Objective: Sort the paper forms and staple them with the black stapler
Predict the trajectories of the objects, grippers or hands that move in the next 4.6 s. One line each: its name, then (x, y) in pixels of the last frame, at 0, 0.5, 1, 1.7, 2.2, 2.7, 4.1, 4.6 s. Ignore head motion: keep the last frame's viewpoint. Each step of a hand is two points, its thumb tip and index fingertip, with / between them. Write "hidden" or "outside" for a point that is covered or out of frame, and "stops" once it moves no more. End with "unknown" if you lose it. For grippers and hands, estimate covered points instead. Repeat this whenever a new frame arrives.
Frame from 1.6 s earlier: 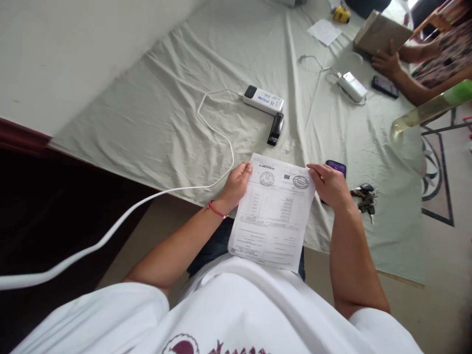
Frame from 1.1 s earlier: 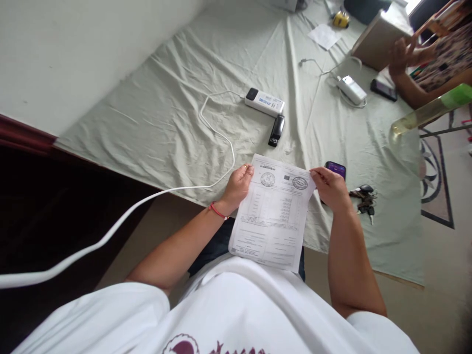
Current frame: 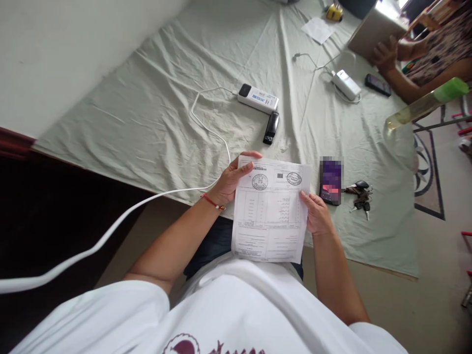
stack of white printed paper forms: (271, 208) (270, 208) (269, 207) (271, 195) (275, 187) stops
left hand: (255, 162)/(258, 158) (248, 154)/(255, 159) (248, 153)/(254, 156) (253, 148)/(255, 152) (257, 144)/(255, 143) (258, 140)/(259, 143) (266, 141)/(278, 136) (261, 139)/(277, 134)
right hand: (299, 191)/(294, 192) (299, 191)/(295, 191) (298, 190)/(294, 191) (298, 178)/(298, 181) (302, 168)/(303, 174) unknown

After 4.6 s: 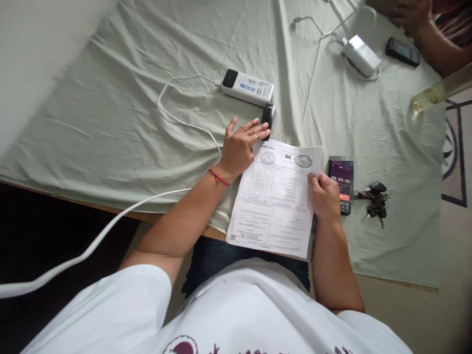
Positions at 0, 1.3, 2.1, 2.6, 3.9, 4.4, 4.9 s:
stack of white printed paper forms: (277, 197) (276, 195) (280, 179) (272, 163) (268, 154) (266, 158) (269, 162)
left hand: (254, 141)/(273, 133) (221, 100)/(240, 119) (269, 151)/(269, 156) (253, 131)/(255, 140) (251, 133)/(247, 135) (252, 136)/(250, 139) (257, 145)/(254, 149)
right hand: (309, 174)/(306, 184) (311, 175)/(303, 172) (318, 169)/(310, 166) (303, 173)/(296, 168) (304, 173)/(305, 179) (282, 215)/(275, 215) (276, 229)/(269, 234)

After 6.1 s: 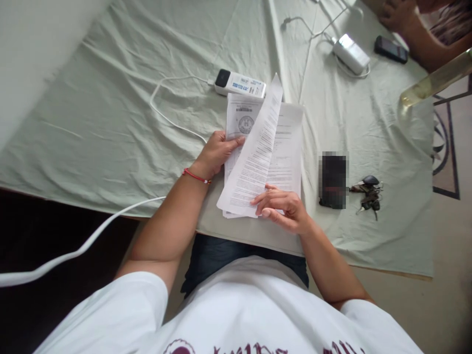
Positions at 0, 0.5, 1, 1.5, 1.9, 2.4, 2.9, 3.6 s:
stack of white printed paper forms: (263, 158) (262, 159) (257, 162) (259, 163) (259, 163) (265, 151) stops
right hand: (263, 213)/(262, 220) (275, 189)/(277, 159) (249, 212)/(248, 175) (252, 211)/(252, 176) (257, 201)/(253, 176) (303, 174)/(304, 160) (305, 170)/(299, 176) (299, 173)/(294, 181)

